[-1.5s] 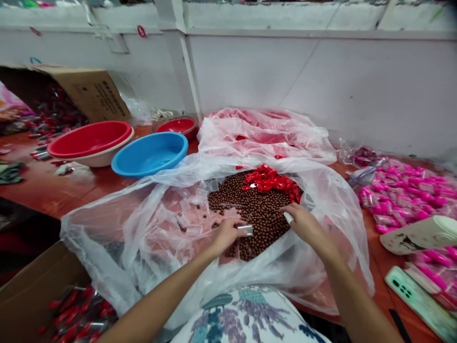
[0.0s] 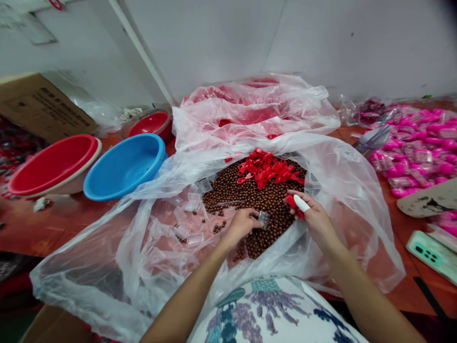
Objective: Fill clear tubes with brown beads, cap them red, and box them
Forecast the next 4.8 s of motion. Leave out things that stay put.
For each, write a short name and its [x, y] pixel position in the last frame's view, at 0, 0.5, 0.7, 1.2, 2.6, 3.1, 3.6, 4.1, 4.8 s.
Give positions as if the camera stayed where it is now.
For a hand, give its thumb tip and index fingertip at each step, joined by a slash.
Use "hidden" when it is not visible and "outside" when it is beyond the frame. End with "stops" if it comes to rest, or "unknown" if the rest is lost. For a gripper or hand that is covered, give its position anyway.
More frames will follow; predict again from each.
clear plastic tube: [263, 220] [265, 209] [265, 210] [257, 221] [248, 237] [250, 240] [251, 245] [240, 253] [240, 253]
red cap: [293, 203] [291, 208] [291, 207] [267, 204] [248, 222] [251, 224] [252, 230] [242, 241] [242, 241]
left hand: [263, 226]/[261, 218] [267, 214]/[263, 207] [267, 215]/[263, 205] [257, 225]/[260, 215] [241, 217]/[250, 210] unknown
right hand: [295, 199]/[289, 191] [290, 206]/[285, 195] [290, 207]/[285, 196] [269, 210]/[261, 198] [255, 246]/[252, 216] [257, 245]/[248, 216] [254, 249]/[249, 227] [255, 246]/[243, 229] [251, 207]/[245, 201]

